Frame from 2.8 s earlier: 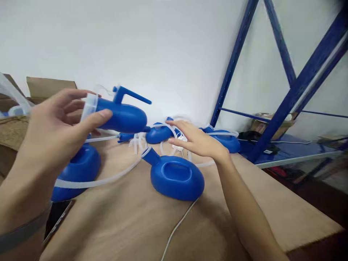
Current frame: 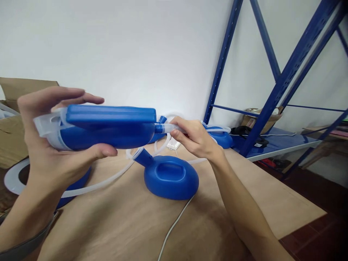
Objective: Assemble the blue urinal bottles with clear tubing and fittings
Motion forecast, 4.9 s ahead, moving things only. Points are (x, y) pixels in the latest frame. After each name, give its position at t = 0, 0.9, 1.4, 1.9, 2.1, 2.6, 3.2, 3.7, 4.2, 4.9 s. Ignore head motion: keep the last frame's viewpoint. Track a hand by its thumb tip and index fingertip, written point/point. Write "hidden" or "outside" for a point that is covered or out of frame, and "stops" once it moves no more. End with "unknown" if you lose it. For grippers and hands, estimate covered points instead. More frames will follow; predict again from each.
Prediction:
small blue urinal cup with handle: (109, 132) (116, 133) (121, 133) (128, 140) (127, 138) (129, 137) (134, 143) (109, 121) (107, 118) (116, 122)
clear corrugated tube with cap: (170, 129) (172, 130) (174, 127) (176, 129) (175, 131) (172, 132) (168, 134) (136, 145) (140, 143) (140, 144)
left hand: (116, 142)/(86, 99) (120, 147)/(103, 116) (122, 146)/(116, 118) (126, 154)/(117, 121) (134, 157)/(117, 118) (140, 152)/(119, 130) (122, 149)/(125, 128) (120, 131)/(96, 107) (118, 130)/(90, 104) (123, 133)/(103, 111)
right hand: (168, 130)/(171, 135) (167, 136)/(164, 126) (170, 134)/(168, 126) (170, 136)/(166, 127) (168, 136)/(165, 128) (164, 139)/(165, 129) (161, 140)/(166, 135) (178, 123)/(180, 131) (174, 109)/(164, 112) (175, 110)/(165, 118)

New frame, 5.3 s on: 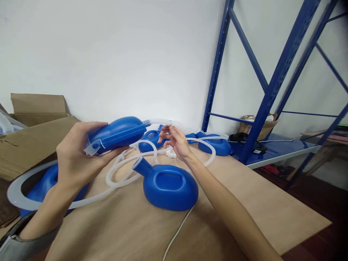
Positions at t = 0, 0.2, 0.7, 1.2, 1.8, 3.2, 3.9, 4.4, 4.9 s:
small blue urinal cup with handle: (117, 135) (122, 136) (132, 142) (129, 140) (124, 140) (124, 138) (128, 142) (129, 144) (127, 141)
clear corrugated tube with cap: (139, 154) (138, 155) (174, 128) (175, 128) (179, 131) (175, 129) (175, 134) stops
small metal hose clamp: (171, 124) (168, 124) (159, 130) (159, 130) (157, 132) (153, 132) (153, 135) stops
left hand: (124, 144)/(106, 125) (127, 146)/(110, 127) (124, 149)/(122, 129) (127, 152)/(119, 130) (127, 151)/(115, 131) (123, 147)/(116, 128) (124, 150)/(121, 133) (124, 151)/(124, 135) (123, 151)/(119, 132)
right hand: (170, 125)/(162, 129) (168, 126)/(161, 131) (157, 132)/(154, 139) (155, 133)/(154, 142) (155, 136)/(153, 147) (156, 132)/(153, 143) (153, 137)/(158, 145) (152, 138)/(157, 144) (155, 134)/(160, 146)

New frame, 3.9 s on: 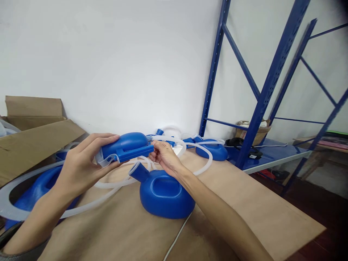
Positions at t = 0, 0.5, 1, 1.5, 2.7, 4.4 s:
small blue urinal cup with handle: (126, 147) (127, 149) (124, 146) (124, 147) (144, 161) (144, 161)
clear corrugated tube with cap: (173, 139) (173, 141) (173, 140) (129, 192) (124, 161) (137, 108)
right hand: (151, 142)/(156, 151) (150, 143)/(155, 149) (152, 139)/(157, 151) (151, 145)/(151, 140) (165, 144)/(168, 141) (166, 129)/(167, 130)

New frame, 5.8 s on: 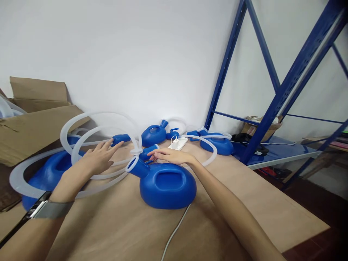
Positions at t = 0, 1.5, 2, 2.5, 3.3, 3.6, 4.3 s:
large blue urinal bottle: (167, 186) (170, 178) stops
clear corrugated tube with cap: (101, 116) hidden hidden hidden (89, 133) (93, 132) (95, 126)
right hand: (152, 154)/(146, 155) (154, 169)/(148, 151) (154, 168)/(149, 152) (154, 168)/(148, 141) (148, 167)/(140, 146) (150, 170)/(142, 144) (150, 169)/(145, 146)

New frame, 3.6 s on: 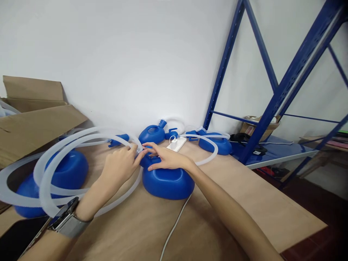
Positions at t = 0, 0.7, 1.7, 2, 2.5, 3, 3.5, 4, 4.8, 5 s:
clear corrugated tube with cap: (90, 132) (91, 126) (103, 119) (106, 118) (124, 116) (127, 115) (128, 115) stops
left hand: (142, 152)/(136, 147) (136, 157)/(136, 153) (133, 158)/(132, 155) (142, 154)/(133, 156) (142, 162)/(142, 151) (141, 161)/(140, 151) (139, 154)/(141, 149) (139, 151)/(142, 147) (144, 157)/(143, 145) (140, 157)/(135, 162)
right hand: (148, 171)/(140, 144) (148, 170)/(143, 146) (149, 169)/(142, 147) (149, 169)/(141, 150) (149, 155)/(143, 152) (148, 155)/(143, 151) (146, 170)/(138, 145) (145, 174)/(135, 148) (147, 161)/(140, 149) (149, 156)/(147, 156)

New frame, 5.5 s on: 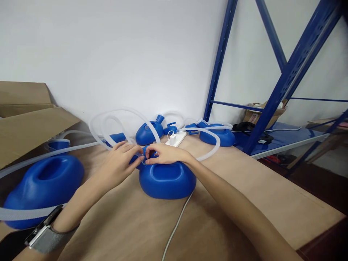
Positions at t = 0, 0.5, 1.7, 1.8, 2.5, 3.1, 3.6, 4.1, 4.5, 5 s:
small blue urinal cup with handle: (148, 151) (148, 151) (148, 151) (148, 151) (148, 151) (149, 152) (169, 151) (173, 149) (155, 135) (130, 144)
large blue urinal bottle: (167, 178) (167, 177) (167, 178) (167, 178) (164, 179) (178, 139) (208, 115) (206, 120) (188, 129) (166, 144)
clear corrugated tube with cap: (119, 109) (117, 110) (116, 110) (115, 110) (113, 112) (124, 32) outside outside outside (163, 46)
left hand: (145, 156)/(143, 157) (143, 155)/(144, 156) (141, 154)/(143, 155) (142, 155)/(144, 154) (103, 136)/(93, 146) (101, 128)/(98, 127) (132, 149)/(128, 140) (170, 144)/(167, 147) (148, 118)/(147, 119) (166, 130)/(164, 121)
right hand: (145, 163)/(147, 160) (144, 161)/(149, 161) (146, 161)/(145, 158) (146, 160)/(145, 158) (164, 181)/(147, 134) (186, 119)/(177, 110) (236, 94)/(237, 71) (229, 99)/(222, 85) (188, 113)/(189, 100) (160, 125)/(162, 116)

